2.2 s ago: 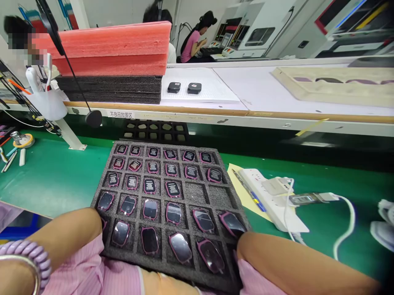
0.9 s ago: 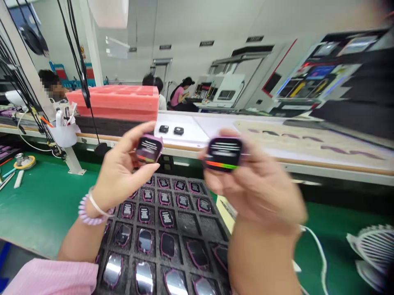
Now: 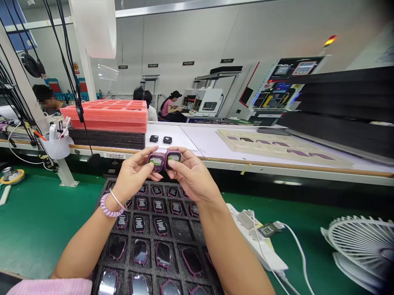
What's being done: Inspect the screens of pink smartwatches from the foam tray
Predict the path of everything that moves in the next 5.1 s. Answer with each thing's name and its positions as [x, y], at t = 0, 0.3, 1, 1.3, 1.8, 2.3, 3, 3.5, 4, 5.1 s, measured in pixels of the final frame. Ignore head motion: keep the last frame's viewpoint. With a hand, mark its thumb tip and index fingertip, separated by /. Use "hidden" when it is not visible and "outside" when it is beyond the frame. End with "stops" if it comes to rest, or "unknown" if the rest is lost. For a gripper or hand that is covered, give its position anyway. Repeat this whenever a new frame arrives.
pink smartwatch: [156, 161] [152, 159] [152, 125] [150, 125] [150, 140] [148, 156] [149, 156] [141, 152] [132, 148] [151, 162]
pink smartwatch: [173, 160] [170, 158] [170, 126] [168, 127] [167, 142] [164, 158] [169, 157] [181, 156] [195, 155] [169, 161]
left hand: [157, 164]/[158, 146] [151, 162]/[154, 144] [155, 139]/[153, 111] [155, 138]/[151, 111] [158, 152]/[152, 127] [155, 162]/[151, 145] [154, 161]/[150, 142] unknown
right hand: [167, 161]/[168, 151] [168, 162]/[168, 148] [177, 119]/[169, 115] [169, 136]/[168, 115] [167, 153]/[167, 130] [165, 160]/[161, 147] [171, 163]/[171, 145] unknown

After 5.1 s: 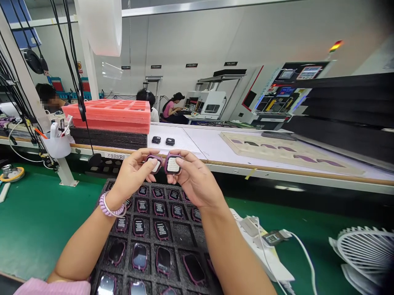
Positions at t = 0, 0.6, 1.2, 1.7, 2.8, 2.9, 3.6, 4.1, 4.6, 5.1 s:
pink smartwatch: [155, 164] [150, 161] [150, 163] [152, 159] [147, 157] [150, 156] stops
left hand: [159, 160]/[159, 152] [156, 160]/[154, 149] [155, 157]/[153, 152] [158, 162]/[155, 147] [156, 161]/[151, 144] stops
right hand: [174, 159]/[170, 153] [171, 162]/[170, 150] [175, 156]/[170, 153] [170, 162]/[171, 152] stops

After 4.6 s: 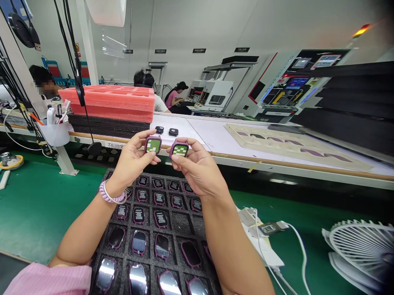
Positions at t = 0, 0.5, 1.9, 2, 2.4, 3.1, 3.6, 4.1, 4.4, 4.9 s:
pink smartwatch: [153, 145] [153, 144] [155, 144] [155, 144] [152, 148] [185, 191] [187, 223] [183, 226] [183, 226] hidden
pink smartwatch: [180, 150] [178, 151] [179, 153] [179, 152] [181, 155] [209, 187] [215, 235] [194, 218] stops
pink smartwatch: hidden hidden hidden hidden hidden [119, 239] [105, 237] [93, 234] [90, 223] [141, 190]
pink smartwatch: [116, 238] [116, 238] [116, 238] [116, 238] [116, 238] [116, 238] [116, 238] [116, 238] [109, 240] [146, 201]
left hand: [160, 151]/[155, 131] [160, 149]/[154, 130] [155, 152]/[155, 128] [155, 152]/[155, 128] [152, 143]/[155, 134] [189, 208]/[188, 190] [192, 240]/[186, 213] [100, 229]/[91, 225] [98, 225]/[95, 220] [149, 195]/[150, 186]
right hand: [172, 153]/[177, 142] [172, 152]/[174, 141] [174, 152]/[176, 141] [176, 150]/[177, 141] [177, 146]/[177, 145] [203, 197]/[197, 170] [208, 235]/[199, 214] [130, 240]/[130, 232] [116, 237]/[119, 234] [153, 199]/[148, 188]

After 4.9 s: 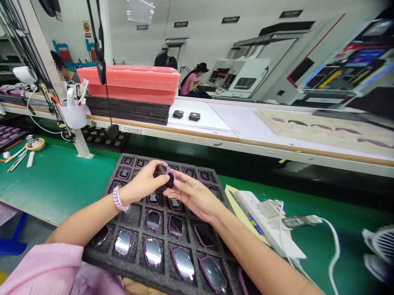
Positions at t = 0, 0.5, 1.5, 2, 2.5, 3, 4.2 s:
pink smartwatch: [161, 171] [158, 179] [158, 179] [158, 179] [158, 179] [159, 179] [165, 180]
pink smartwatch: [171, 179] [181, 175] [182, 173] [182, 173] [181, 172] [182, 172] [184, 175]
left hand: [167, 177]/[168, 168] [163, 185]/[162, 172] [164, 186]/[163, 175] [164, 186]/[163, 175] [164, 186]/[163, 174] [164, 187]/[163, 174] [166, 182]/[165, 173]
right hand: [172, 180]/[165, 171] [181, 188]/[170, 176] [181, 189]/[169, 177] [182, 190]/[170, 177] [181, 191]/[172, 177] [182, 191]/[173, 177] [179, 186]/[175, 175]

